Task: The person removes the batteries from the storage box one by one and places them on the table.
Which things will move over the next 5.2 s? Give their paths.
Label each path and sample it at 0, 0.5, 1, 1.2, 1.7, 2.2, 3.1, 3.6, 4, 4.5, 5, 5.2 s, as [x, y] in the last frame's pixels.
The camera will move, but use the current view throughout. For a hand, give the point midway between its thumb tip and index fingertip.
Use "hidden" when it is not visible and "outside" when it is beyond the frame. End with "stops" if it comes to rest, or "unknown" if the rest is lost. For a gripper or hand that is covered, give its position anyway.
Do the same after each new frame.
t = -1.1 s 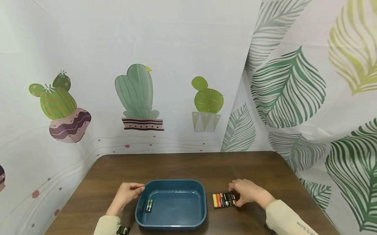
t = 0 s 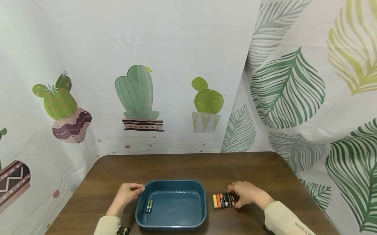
right hand: [233, 202] [233, 200] [223, 192] [217, 190] [189, 189] [166, 195] [151, 202] [149, 205] stops

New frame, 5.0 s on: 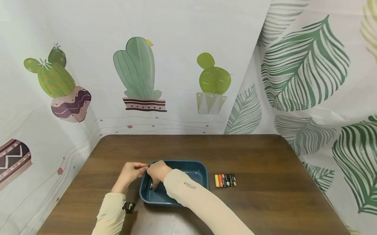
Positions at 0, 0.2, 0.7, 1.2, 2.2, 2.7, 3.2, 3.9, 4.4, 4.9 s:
green and black battery: hidden hidden hidden [153, 184] [171, 172] [183, 170] [197, 170] [224, 169] [236, 174] [238, 178]
right hand: [152, 184] [152, 184] [150, 183] [154, 183] [170, 176] [184, 174] [198, 173] [225, 173] [237, 176] [239, 181]

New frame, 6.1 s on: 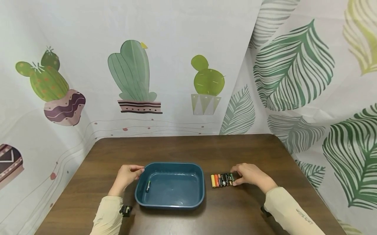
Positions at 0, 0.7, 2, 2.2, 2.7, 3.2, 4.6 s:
right hand: [233, 179] [216, 167] [166, 166] [159, 170] [152, 175] [151, 183] [148, 190]

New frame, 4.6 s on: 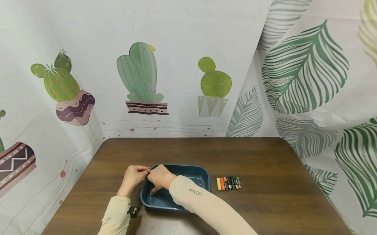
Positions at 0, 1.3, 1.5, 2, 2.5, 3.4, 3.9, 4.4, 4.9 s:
green and black battery: [153, 189] [163, 176] [166, 175] [178, 171] [190, 170] [216, 170] [230, 172] [241, 177] [243, 181]
right hand: [153, 190] [161, 178] [164, 176] [177, 172] [190, 171] [216, 172] [232, 174] [242, 178] [243, 183]

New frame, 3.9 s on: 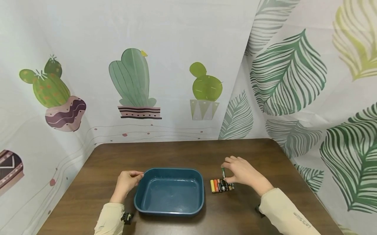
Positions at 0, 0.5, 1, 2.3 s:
green and black battery: [223, 173] [233, 178] [236, 182] [236, 183]
right hand: [224, 175] [234, 178] [236, 184] [235, 185]

